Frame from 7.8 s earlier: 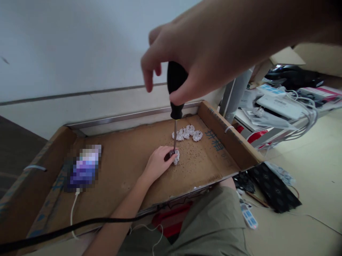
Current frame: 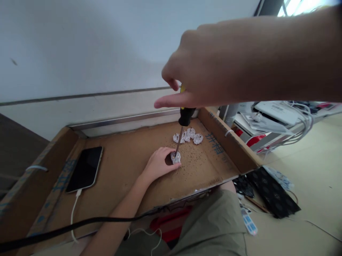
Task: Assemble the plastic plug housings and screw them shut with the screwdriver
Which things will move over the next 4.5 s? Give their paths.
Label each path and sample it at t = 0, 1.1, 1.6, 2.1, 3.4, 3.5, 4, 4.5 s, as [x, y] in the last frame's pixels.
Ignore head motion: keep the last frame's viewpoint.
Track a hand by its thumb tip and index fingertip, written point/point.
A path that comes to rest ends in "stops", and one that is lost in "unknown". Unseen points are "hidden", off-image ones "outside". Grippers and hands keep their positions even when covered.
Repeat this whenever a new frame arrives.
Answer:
black and yellow screwdriver: [185, 119] [175, 115] [186, 115] [192, 114] [183, 121] [183, 119] [191, 116] [188, 120]
left hand: [180, 165]/[176, 153] [176, 159]/[176, 153] [177, 162]/[176, 153] stops
right hand: [160, 108]/[173, 85] [176, 108]/[159, 100] [194, 111]/[176, 101] [211, 112]/[192, 95] [201, 118]/[182, 104] [201, 118]/[180, 105] [211, 114]/[187, 95] [205, 121]/[187, 103]

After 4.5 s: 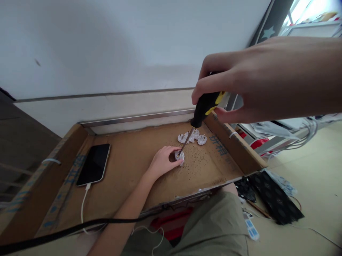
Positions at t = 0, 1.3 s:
black and yellow screwdriver: [198, 117] [199, 103]
left hand: [182, 160]/[180, 150] [172, 148]/[173, 145]
right hand: [214, 119]/[198, 102] [261, 83]/[241, 110]

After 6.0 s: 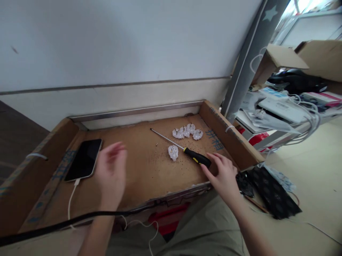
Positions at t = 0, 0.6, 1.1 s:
black and yellow screwdriver: [190, 153] [219, 147] [195, 159]
right hand: [205, 166]/[209, 155] [246, 149]/[251, 141] [210, 178]/[214, 166]

